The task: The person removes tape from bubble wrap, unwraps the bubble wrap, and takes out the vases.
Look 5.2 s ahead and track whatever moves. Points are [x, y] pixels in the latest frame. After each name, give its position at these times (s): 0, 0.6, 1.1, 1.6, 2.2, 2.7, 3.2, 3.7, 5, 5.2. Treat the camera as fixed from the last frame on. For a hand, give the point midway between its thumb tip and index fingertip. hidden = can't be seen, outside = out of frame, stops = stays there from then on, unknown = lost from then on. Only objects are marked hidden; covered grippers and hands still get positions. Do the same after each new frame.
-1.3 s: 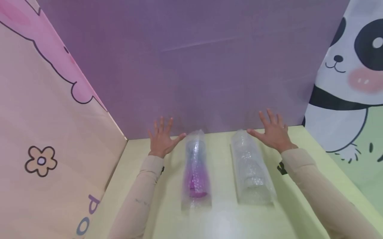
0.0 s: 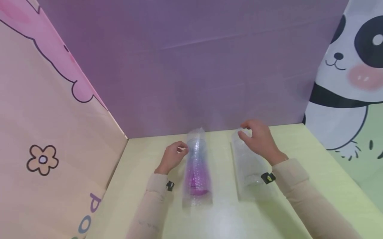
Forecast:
left hand: [190, 148] [191, 153] [193, 156] [194, 158] [195, 158] [196, 158] [196, 158] [196, 158] stops
right hand: [241, 129] [226, 141] [214, 150] [208, 155] [201, 162] [198, 166] [198, 167] [199, 166] [204, 163] [205, 163]

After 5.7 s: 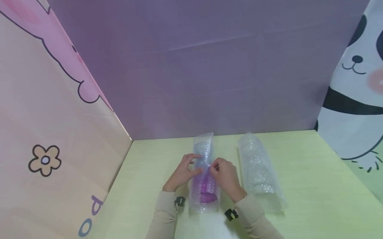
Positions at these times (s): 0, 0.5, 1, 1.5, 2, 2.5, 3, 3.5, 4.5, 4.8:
right hand: [213, 168] [214, 167] [215, 166] [216, 165] [211, 164] [210, 163] [211, 162] [214, 162] [221, 162] [224, 162]

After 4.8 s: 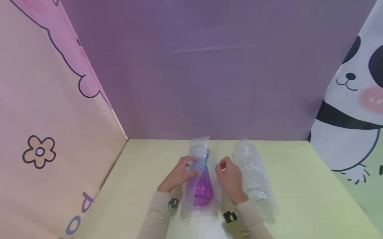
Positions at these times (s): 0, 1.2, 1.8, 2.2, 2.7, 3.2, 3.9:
left hand: [199, 165] [198, 165] [199, 167] [198, 167] [196, 166] [194, 165] [188, 163]
right hand: [220, 165] [225, 163] [218, 166] [216, 172] [215, 176] stops

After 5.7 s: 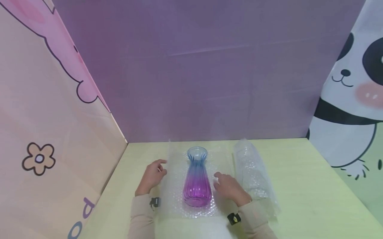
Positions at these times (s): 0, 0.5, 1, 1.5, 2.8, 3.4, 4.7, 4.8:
left hand: [168, 166] [163, 166] [165, 173] [165, 175] [170, 171] [178, 163] [195, 169] [195, 170]
right hand: [216, 179] [215, 180] [215, 181] [215, 181] [217, 191] stops

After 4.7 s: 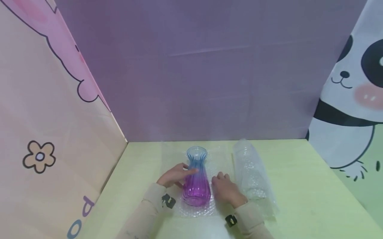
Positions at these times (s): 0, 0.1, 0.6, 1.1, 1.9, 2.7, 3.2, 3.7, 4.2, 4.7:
blue and purple glass vase: [196, 179] [196, 179] [196, 178] [196, 178] [194, 178] [194, 178] [193, 173] [193, 166] [191, 161] [190, 157]
left hand: [194, 169] [195, 170] [196, 172] [197, 174] [195, 173] [196, 172] [193, 167] [191, 160] [190, 155] [189, 152]

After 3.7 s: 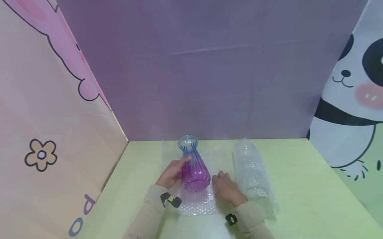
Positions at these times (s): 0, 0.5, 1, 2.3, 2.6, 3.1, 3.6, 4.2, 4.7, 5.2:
blue and purple glass vase: [193, 165] [192, 160] [191, 156] [184, 148] [183, 147] [182, 145] [181, 144] [179, 142] [178, 140] [178, 138]
left hand: [192, 159] [190, 154] [190, 151] [185, 145] [185, 144] [183, 143] [179, 142] [177, 140] [177, 139] [176, 136]
right hand: [218, 188] [218, 188] [218, 189] [213, 192] stops

